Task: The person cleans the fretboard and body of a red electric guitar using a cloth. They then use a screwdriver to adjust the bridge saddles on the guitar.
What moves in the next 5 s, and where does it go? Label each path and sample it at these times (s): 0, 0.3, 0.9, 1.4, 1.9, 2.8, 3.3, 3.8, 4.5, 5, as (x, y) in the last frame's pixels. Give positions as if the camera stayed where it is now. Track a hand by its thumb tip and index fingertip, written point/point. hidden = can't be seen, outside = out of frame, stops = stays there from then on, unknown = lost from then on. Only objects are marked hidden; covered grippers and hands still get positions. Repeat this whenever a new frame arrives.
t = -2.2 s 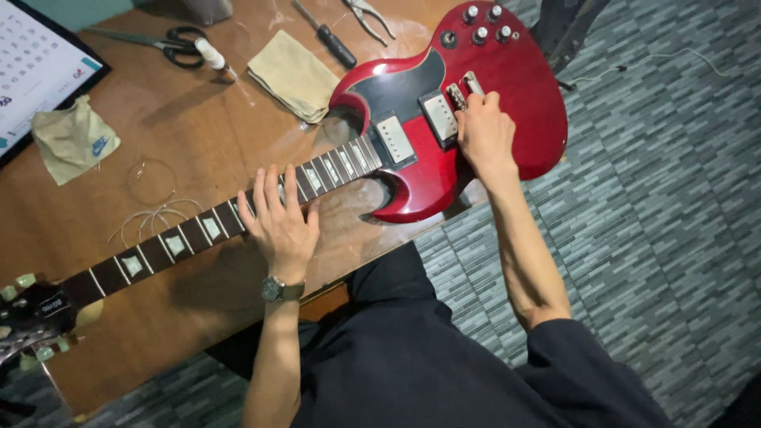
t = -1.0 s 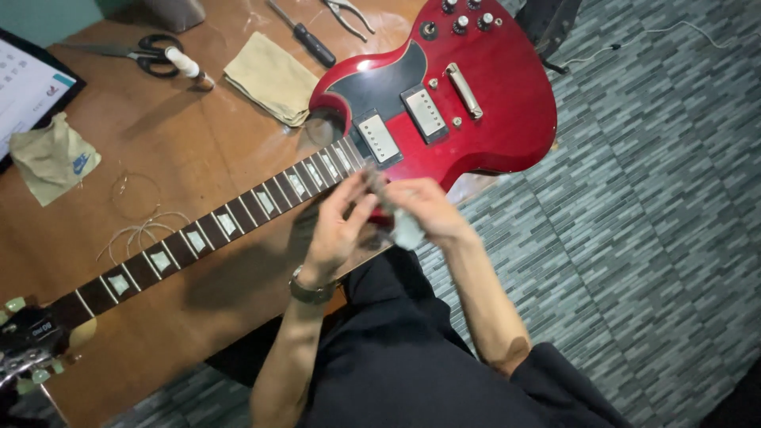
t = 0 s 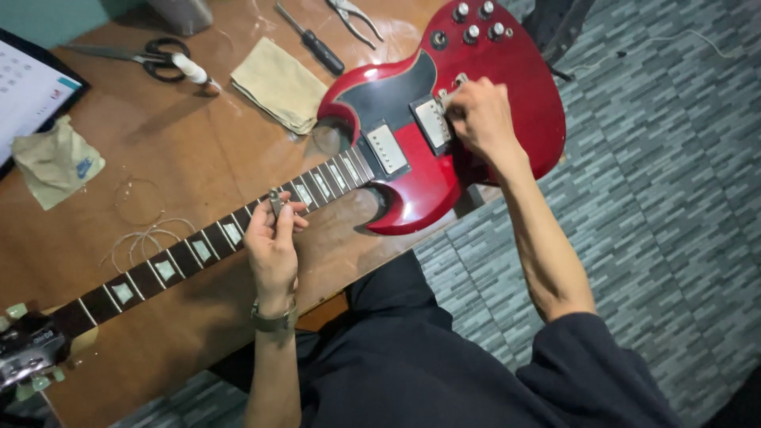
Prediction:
chrome guitar bridge: (276, 204) (334, 145) (372, 40) (366, 49) (359, 54) stops
left hand: (284, 205)/(287, 193) (329, 160)/(330, 143) (363, 50)/(365, 37) (354, 49)/(361, 45) (375, 130)/(370, 115) (379, 194)/(370, 168) stops
right hand: (460, 107)/(452, 112) (456, 109)/(457, 116) (453, 116)/(449, 122) (461, 113)/(447, 112) (454, 111)/(452, 112) (446, 98)/(450, 94) (444, 98)/(441, 93) (443, 96)/(447, 92) (446, 87)/(449, 92) (466, 137)/(463, 130)

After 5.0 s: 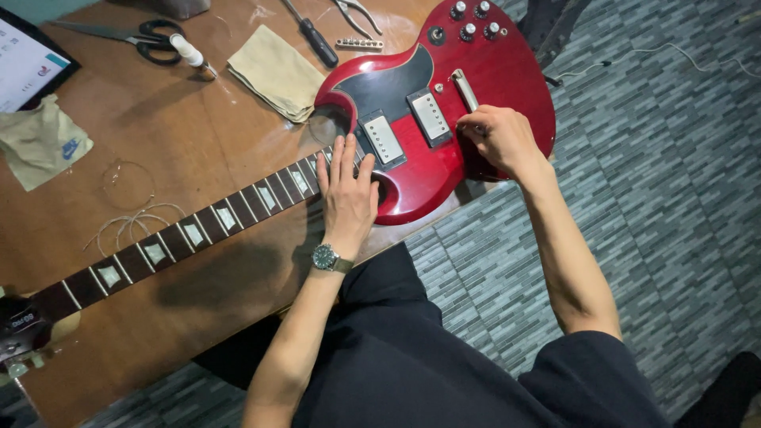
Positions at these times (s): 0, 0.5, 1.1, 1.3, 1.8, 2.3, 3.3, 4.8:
small grey cloth: hidden hidden hidden (477, 93) (451, 123) (456, 128) (449, 116) (428, 146)
right hand: (462, 132)/(460, 125) (465, 127)/(468, 125) (466, 129)/(469, 126) (455, 99)/(472, 88) (457, 125)/(459, 123) (465, 133)/(457, 121) (460, 120)/(453, 122) (441, 164)/(438, 158)

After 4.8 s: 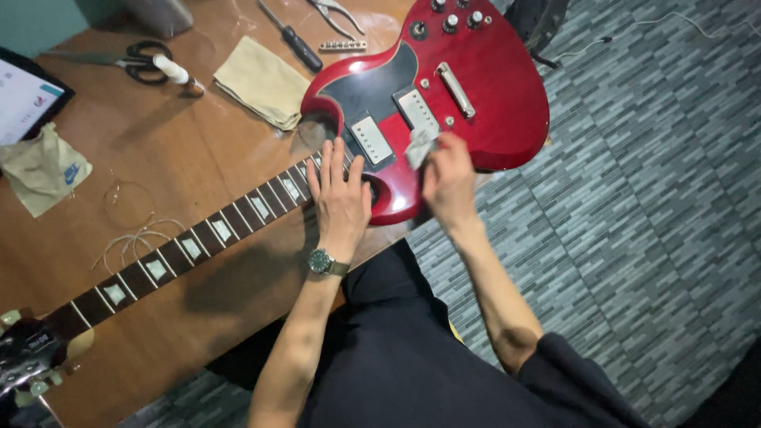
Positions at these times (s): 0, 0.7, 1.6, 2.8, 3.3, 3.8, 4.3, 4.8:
chrome guitar bridge: (342, 46) (342, 46) (329, 48) (452, 94) (445, 89) (441, 105) (448, 90) (438, 96)
small grey cloth: (420, 146) (437, 97) (281, 19) stops
left hand: (368, 188)/(360, 163) (369, 191)/(361, 165) (361, 182)/(361, 161) (429, 92)/(423, 88) (428, 110)/(428, 89) (428, 84)/(432, 72) (400, 67)/(413, 57) (418, 76)/(431, 77)
right hand: (433, 163)/(430, 158) (449, 117)/(443, 111) (340, 48)/(346, 43) (447, 101)/(461, 80) (434, 107)/(445, 88) (440, 124)/(454, 107) (451, 109)/(458, 102) (447, 118)/(451, 107)

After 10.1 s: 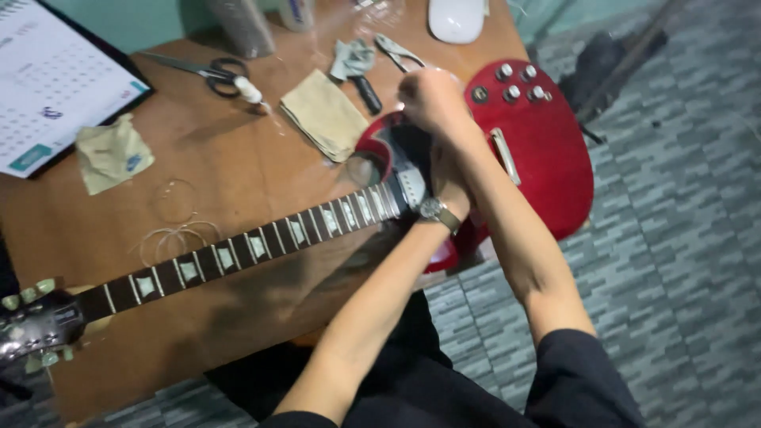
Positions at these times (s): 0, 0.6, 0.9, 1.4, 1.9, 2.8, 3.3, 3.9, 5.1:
black-handled screwdriver: (363, 84) (355, 55) (376, 62) (360, 77) (468, 157) (517, 194) (490, 204) (482, 210) (546, 176)
left hand: (472, 178)/(469, 160) (473, 162)/(473, 155) (471, 166)/(472, 150) (335, 37)/(362, 48) (427, 158)/(431, 148) (477, 178)/(482, 170) (466, 201)/(486, 190) (483, 192)/(467, 181) (491, 191)/(482, 134)
right hand: (404, 100)/(402, 91) (370, 70)/(356, 61) (392, 64)/(383, 64) (400, 109)/(387, 87) (489, 168)/(491, 146) (548, 195)/(525, 187) (501, 207)/(500, 196) (500, 209)/(492, 205) (551, 167)/(563, 163)

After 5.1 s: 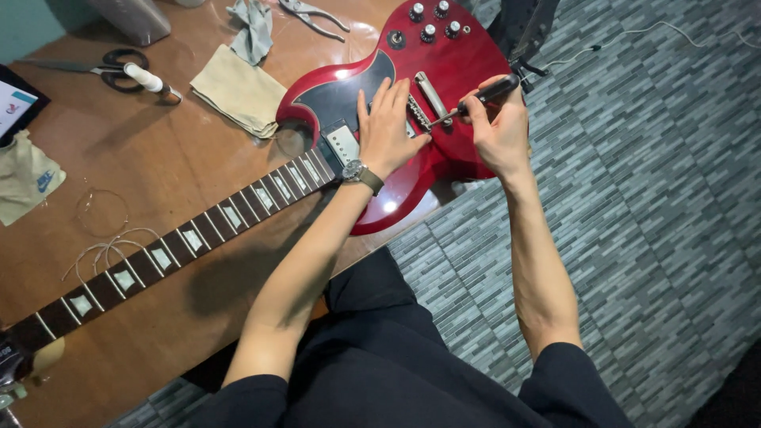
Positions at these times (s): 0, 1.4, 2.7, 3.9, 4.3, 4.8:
black-handled screwdriver: (466, 106) (447, 110) (450, 99) (447, 110) stops
right hand: (469, 96)/(481, 89) (442, 98)/(469, 91) (439, 86)/(461, 90) (451, 111)/(456, 92) (449, 114)/(465, 102) (465, 111)/(456, 91)

